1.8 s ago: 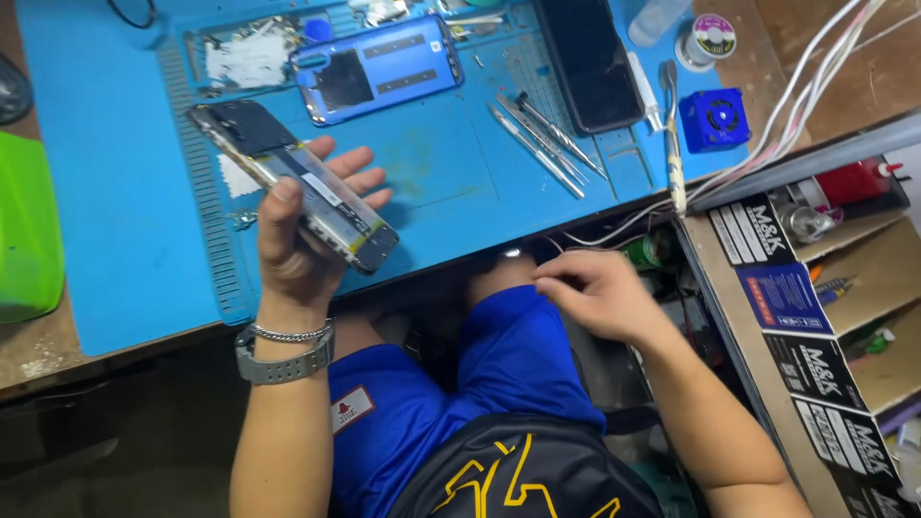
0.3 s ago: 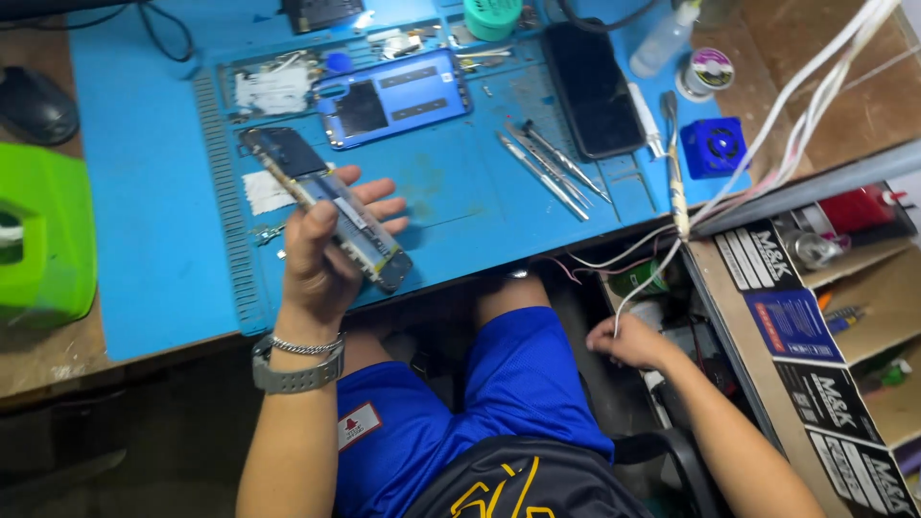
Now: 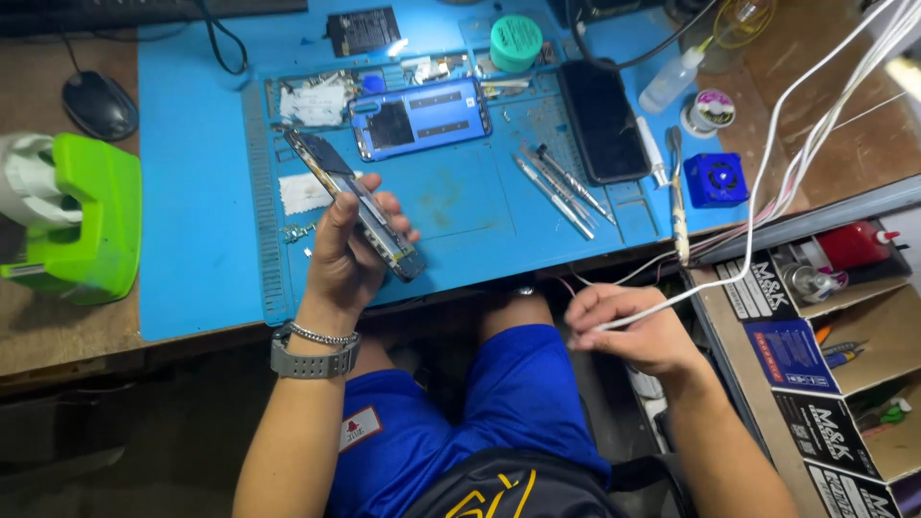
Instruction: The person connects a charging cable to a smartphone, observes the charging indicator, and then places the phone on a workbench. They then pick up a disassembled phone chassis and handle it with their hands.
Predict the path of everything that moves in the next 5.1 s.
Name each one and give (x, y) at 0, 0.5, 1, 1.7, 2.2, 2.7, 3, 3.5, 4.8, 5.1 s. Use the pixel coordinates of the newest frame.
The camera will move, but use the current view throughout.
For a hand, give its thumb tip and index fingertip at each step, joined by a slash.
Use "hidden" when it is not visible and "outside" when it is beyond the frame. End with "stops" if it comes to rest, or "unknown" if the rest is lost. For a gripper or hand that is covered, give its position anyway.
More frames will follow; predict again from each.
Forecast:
black smartphone with open back: (354, 201) (392, 179) (416, 199) (440, 214) (439, 223) (440, 224) (438, 224) (409, 197) (416, 202) (395, 197)
white charging cable: (597, 329) (511, 204) (507, 204) (514, 207) (503, 210) (502, 210) (505, 207) (489, 196) (519, 206) (502, 187)
left hand: (349, 193)/(379, 178) (383, 157)/(379, 155) (418, 183)/(412, 161) (443, 203)/(443, 182) (445, 210)/(450, 184) (449, 209)/(448, 188) (446, 211)/(444, 190) (352, 162)/(396, 136) (348, 179)/(395, 155) (320, 170)/(374, 136)
right hand: (575, 350)/(576, 336) (482, 194)/(474, 177) (473, 198)/(465, 195) (465, 212)/(467, 213) (466, 222)/(470, 220) (468, 225)/(472, 222) (468, 224)/(472, 220) (467, 201)/(457, 186) (488, 187)/(469, 177) (508, 184)/(496, 164)

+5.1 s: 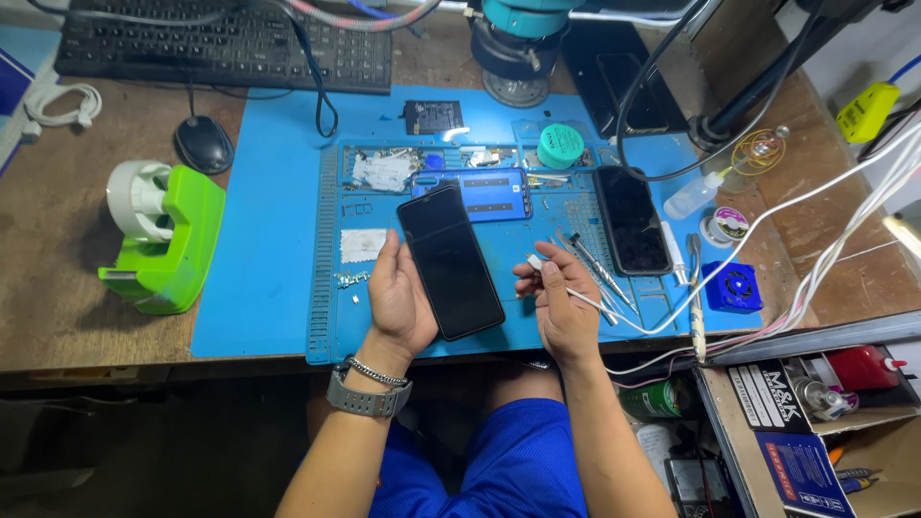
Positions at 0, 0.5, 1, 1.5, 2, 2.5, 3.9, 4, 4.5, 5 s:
black smartphone with open back: (449, 263) (426, 277) (425, 286) (421, 291) (428, 288) (432, 293) stops
white charging cable: (541, 266) (539, 306) (516, 326) (510, 337) (510, 326) (513, 330) (521, 333) (522, 333) stops
left hand: (390, 232)/(440, 210) (335, 280)/(407, 232) (355, 283)/(417, 240) (353, 288)/(421, 241) (357, 286)/(423, 238) (356, 291)/(424, 240) (355, 294)/(424, 248) (353, 296)/(426, 248) (356, 294)/(432, 249) (358, 294)/(434, 248)
right hand: (547, 265)/(538, 246) (537, 313)/(546, 302) (513, 332)/(522, 322) (508, 339)/(517, 334) (520, 322)/(517, 330) (519, 326)/(518, 331) (515, 360)/(523, 332) (511, 366)/(511, 361) (514, 365)/(518, 343) (513, 366)/(518, 343)

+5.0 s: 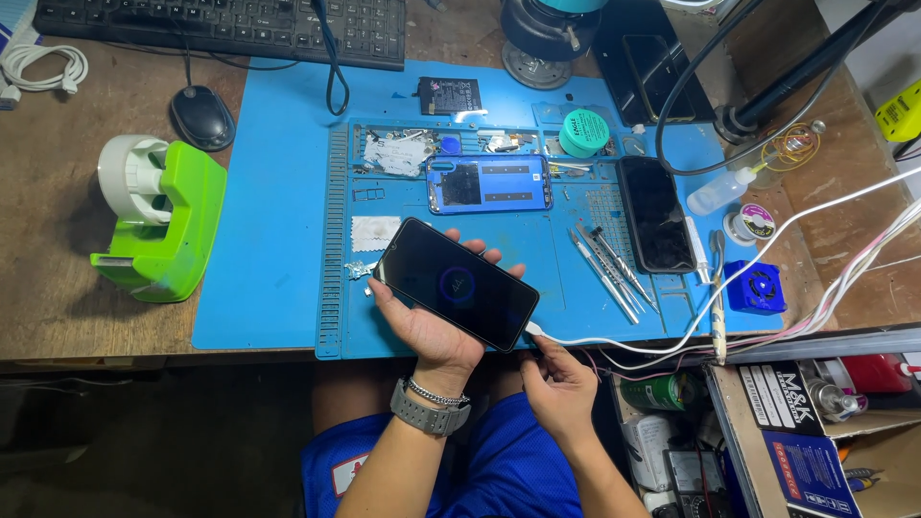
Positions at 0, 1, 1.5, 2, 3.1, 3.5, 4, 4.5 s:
right hand: (526, 357)/(531, 334) (579, 376)/(548, 391) (541, 331)/(537, 324) (542, 328)/(537, 324) (543, 330)/(538, 328) (531, 338)/(540, 325) (541, 334)/(536, 334) (528, 338)/(535, 326)

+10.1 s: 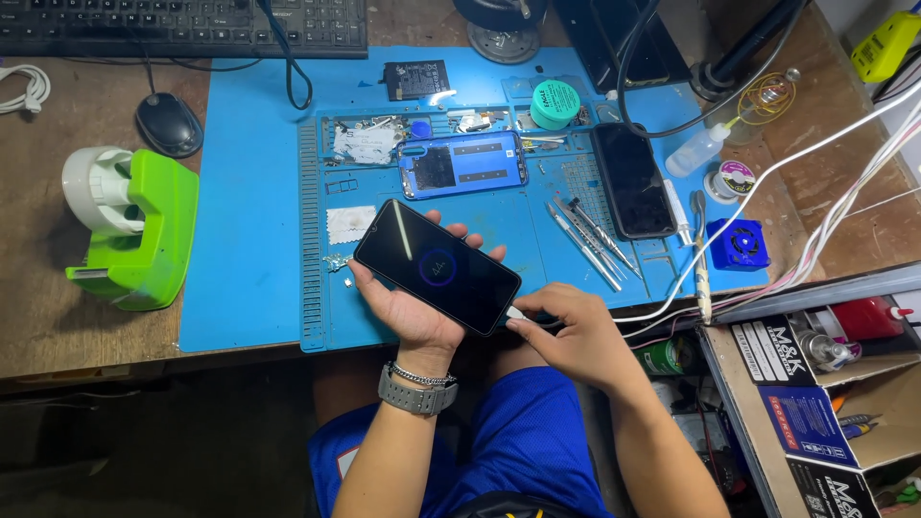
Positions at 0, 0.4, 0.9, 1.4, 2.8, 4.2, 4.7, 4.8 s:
white charging cable: (517, 314) (514, 315) (519, 317) (532, 331) (532, 331) (520, 320) stops
left hand: (351, 262)/(434, 212) (350, 262)/(433, 212) (352, 263)/(434, 215) (371, 256)/(457, 218) (367, 259)/(458, 214) (359, 266)/(439, 214) stops
right hand: (513, 322)/(511, 307) (506, 322)/(510, 310) (531, 311)/(541, 287) (639, 222)/(573, 351) (537, 290)/(493, 272) (506, 320)/(515, 311) stops

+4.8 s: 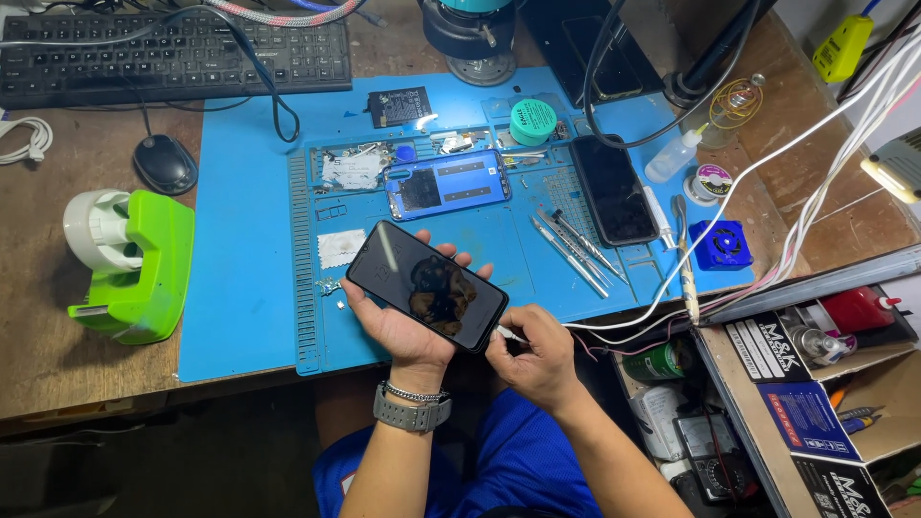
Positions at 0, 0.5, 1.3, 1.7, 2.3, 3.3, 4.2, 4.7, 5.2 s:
white charging cable: (505, 332) (528, 330) (507, 325) (507, 327) (506, 323) (500, 322) (498, 330) (599, 336) (599, 336)
right hand: (494, 328)/(497, 325) (529, 338)/(532, 328) (510, 329)/(511, 329) (507, 333)/(510, 332) (507, 328)/(510, 329) (502, 326)/(502, 329) (494, 335)/(500, 328) (497, 309)/(454, 286) (464, 286)/(435, 282)

